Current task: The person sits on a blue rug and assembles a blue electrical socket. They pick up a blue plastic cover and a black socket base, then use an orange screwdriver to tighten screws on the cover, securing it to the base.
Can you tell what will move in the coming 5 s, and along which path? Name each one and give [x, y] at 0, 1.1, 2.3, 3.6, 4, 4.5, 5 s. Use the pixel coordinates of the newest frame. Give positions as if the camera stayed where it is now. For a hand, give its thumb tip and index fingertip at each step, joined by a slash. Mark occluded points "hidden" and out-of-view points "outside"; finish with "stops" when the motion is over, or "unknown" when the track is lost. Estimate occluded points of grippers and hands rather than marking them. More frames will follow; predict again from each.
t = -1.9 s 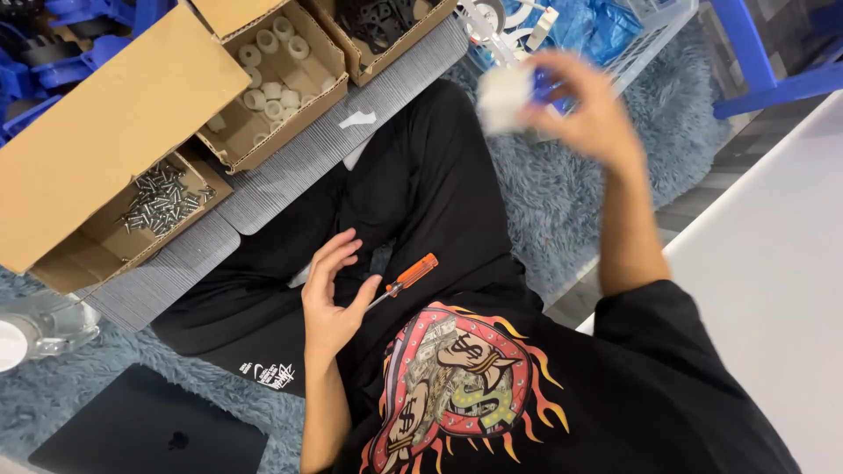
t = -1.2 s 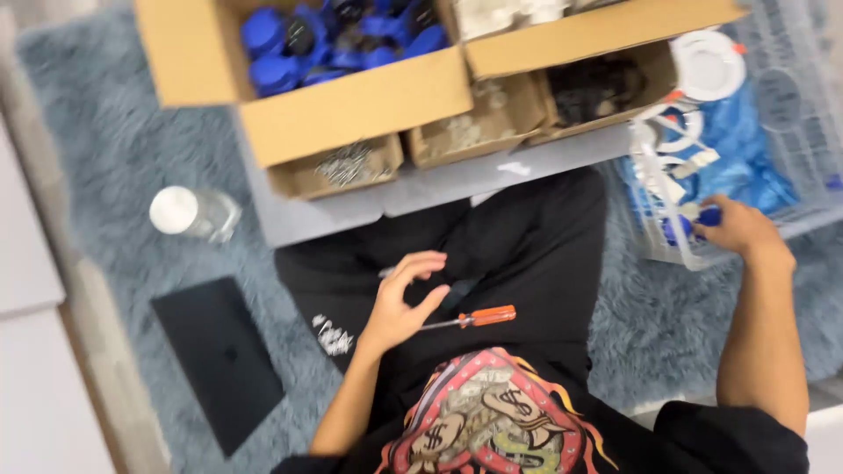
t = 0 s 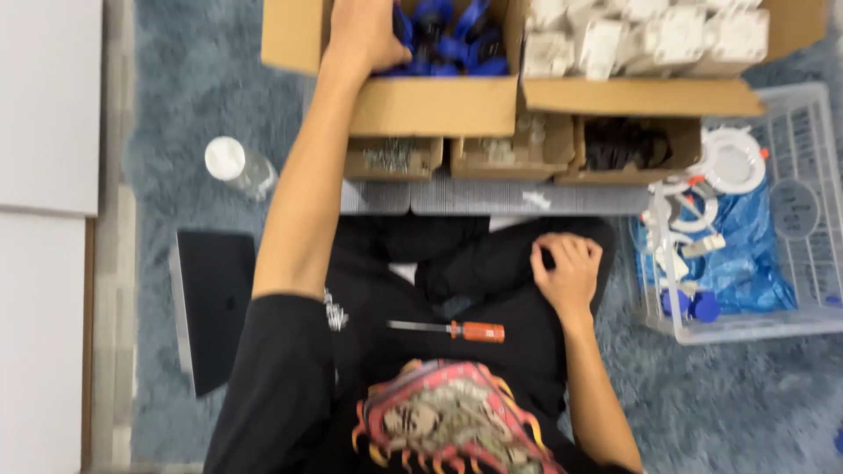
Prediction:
right hand: [537, 243]/[537, 244] [596, 152]/[608, 133] [639, 146]/[640, 140] [488, 208]/[488, 202] [485, 210]/[485, 206] stops

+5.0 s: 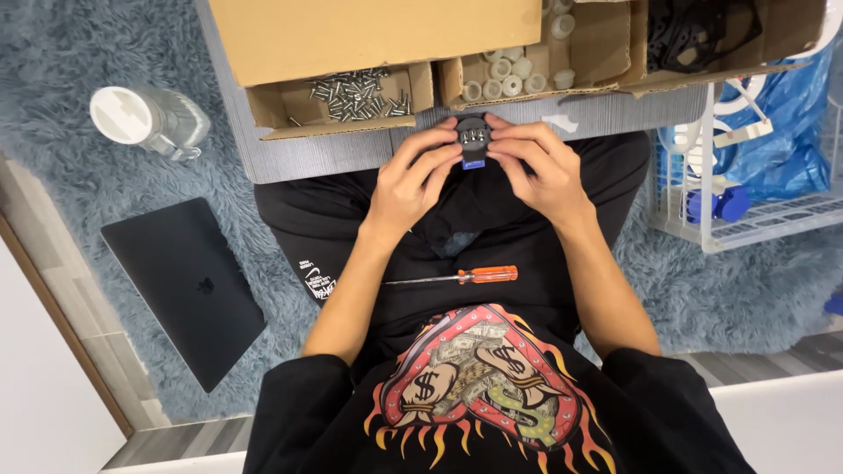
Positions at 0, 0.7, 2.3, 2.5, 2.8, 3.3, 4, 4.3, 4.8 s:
blue socket cover with black terminal core: [473, 138] [474, 141] [415, 216] [407, 210] [409, 210] [464, 217] [463, 223] [470, 233] [449, 186]
black rubber gasket: [473, 136] [474, 139] [415, 210] [408, 206] [416, 204] hidden hidden hidden hidden
white plastic socket housing: hidden hidden hidden [751, 17] [509, 176] [472, 189] [460, 195] [465, 208] [448, 174]
left hand: [460, 152]/[464, 144] [456, 163]/[463, 160] [404, 235]/[397, 185] [386, 222]/[390, 181] [428, 233]/[393, 176] [466, 236]/[461, 195] [474, 240]/[452, 169] [484, 251]/[463, 188] [475, 215]/[443, 146]

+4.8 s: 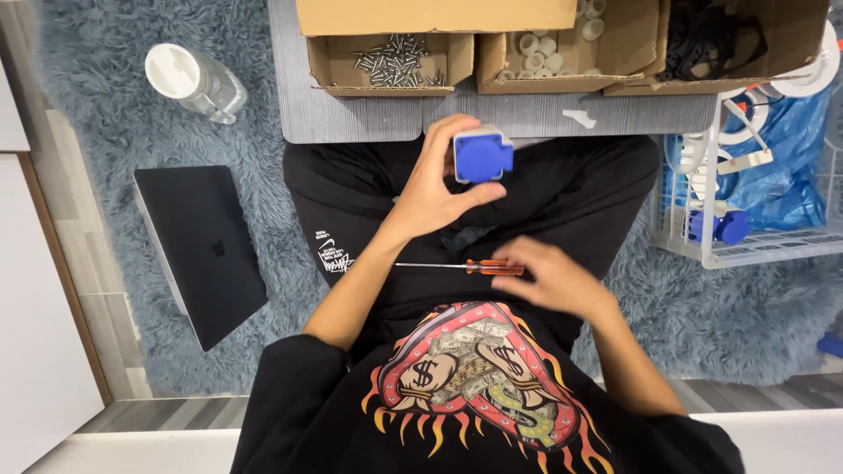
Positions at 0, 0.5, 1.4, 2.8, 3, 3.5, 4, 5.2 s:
blue socket cover with black terminal core: [481, 157] [492, 127] [492, 114] stops
white plastic socket housing: [479, 149] [484, 129] [486, 118] stops
orange-handled screwdriver: [472, 266] [491, 262] [489, 68] [603, 112] [609, 112] [604, 118] [608, 125] [600, 92]
small silver screw: hidden hidden hidden [439, 72] [431, 76] [427, 90] [432, 98] [519, 130]
left hand: [500, 189]/[478, 123] [500, 159]/[473, 103] [475, 173]/[439, 133] [427, 74]/[432, 65] [418, 82]/[420, 75] [416, 100]/[412, 89] [420, 107]/[418, 96] [512, 144]/[480, 96]
right hand: [495, 279]/[495, 258] [517, 278]/[512, 256] [515, 90]/[528, 62] [690, 134]/[716, 118] [707, 128]/[724, 118] [700, 128]/[714, 121] [707, 130]/[717, 126] [631, 67]/[693, 24]

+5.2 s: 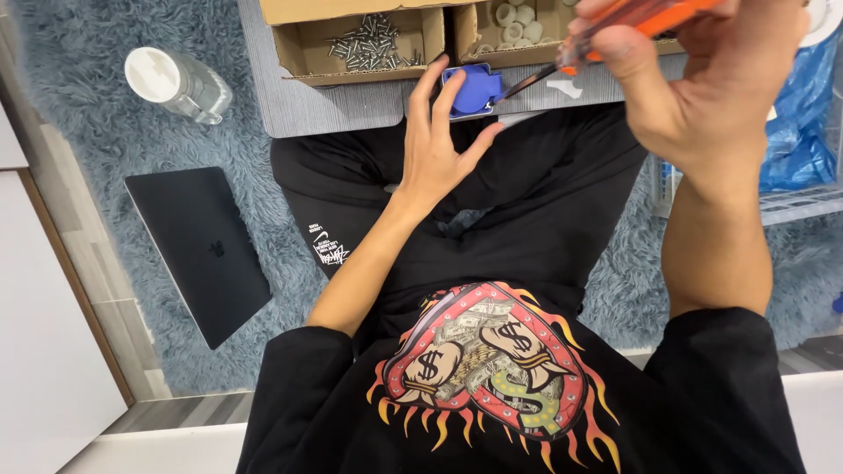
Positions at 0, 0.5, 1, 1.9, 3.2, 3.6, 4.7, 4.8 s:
orange-handled screwdriver: [570, 58] [554, 62] [540, 65] [535, 73] [539, 72] [531, 73] [524, 84] [524, 77]

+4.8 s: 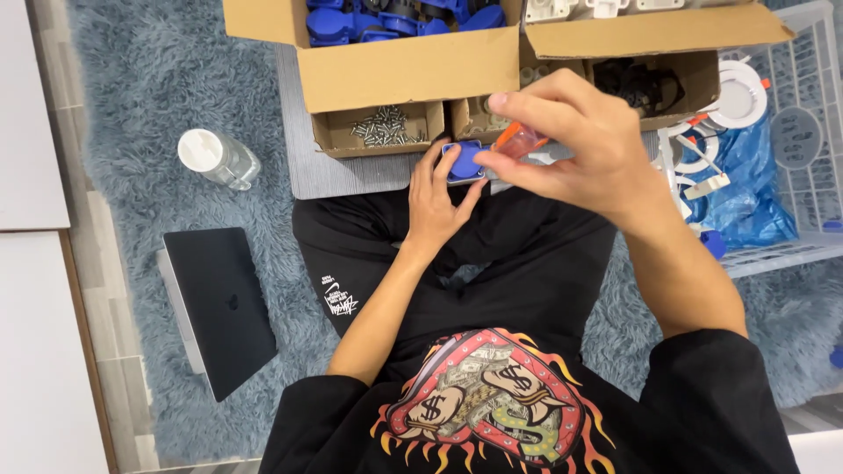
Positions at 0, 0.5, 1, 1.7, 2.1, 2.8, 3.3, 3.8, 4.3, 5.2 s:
right hand: [476, 155]/[498, 102] [524, 157]/[500, 108] [476, 136]/[487, 93] [486, 142]/[492, 89] [513, 153]/[484, 90] [468, 155]/[483, 98] [494, 154]/[495, 106] [488, 148]/[499, 94] [490, 153]/[506, 106] [565, 137]/[655, 102]

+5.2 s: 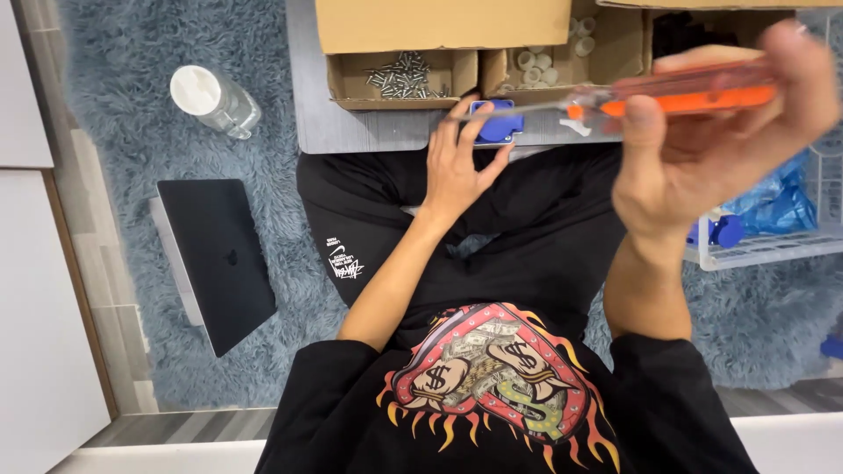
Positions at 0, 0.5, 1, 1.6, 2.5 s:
orange-handled screwdriver: [580, 107] [503, 70] [529, 81] [597, 149] [595, 164]
small silver screw: hidden hidden [432, 64] [436, 138] [439, 162]
left hand: [507, 142]/[487, 109] [497, 151]/[493, 114] [521, 149]/[490, 125] [443, 153]/[425, 125] [439, 170]/[436, 159]
right hand: [640, 97]/[777, 57] [524, 81]/[566, 63] [566, 89]/[621, 79] [669, 151]/[722, 143] [660, 160]/[703, 152]

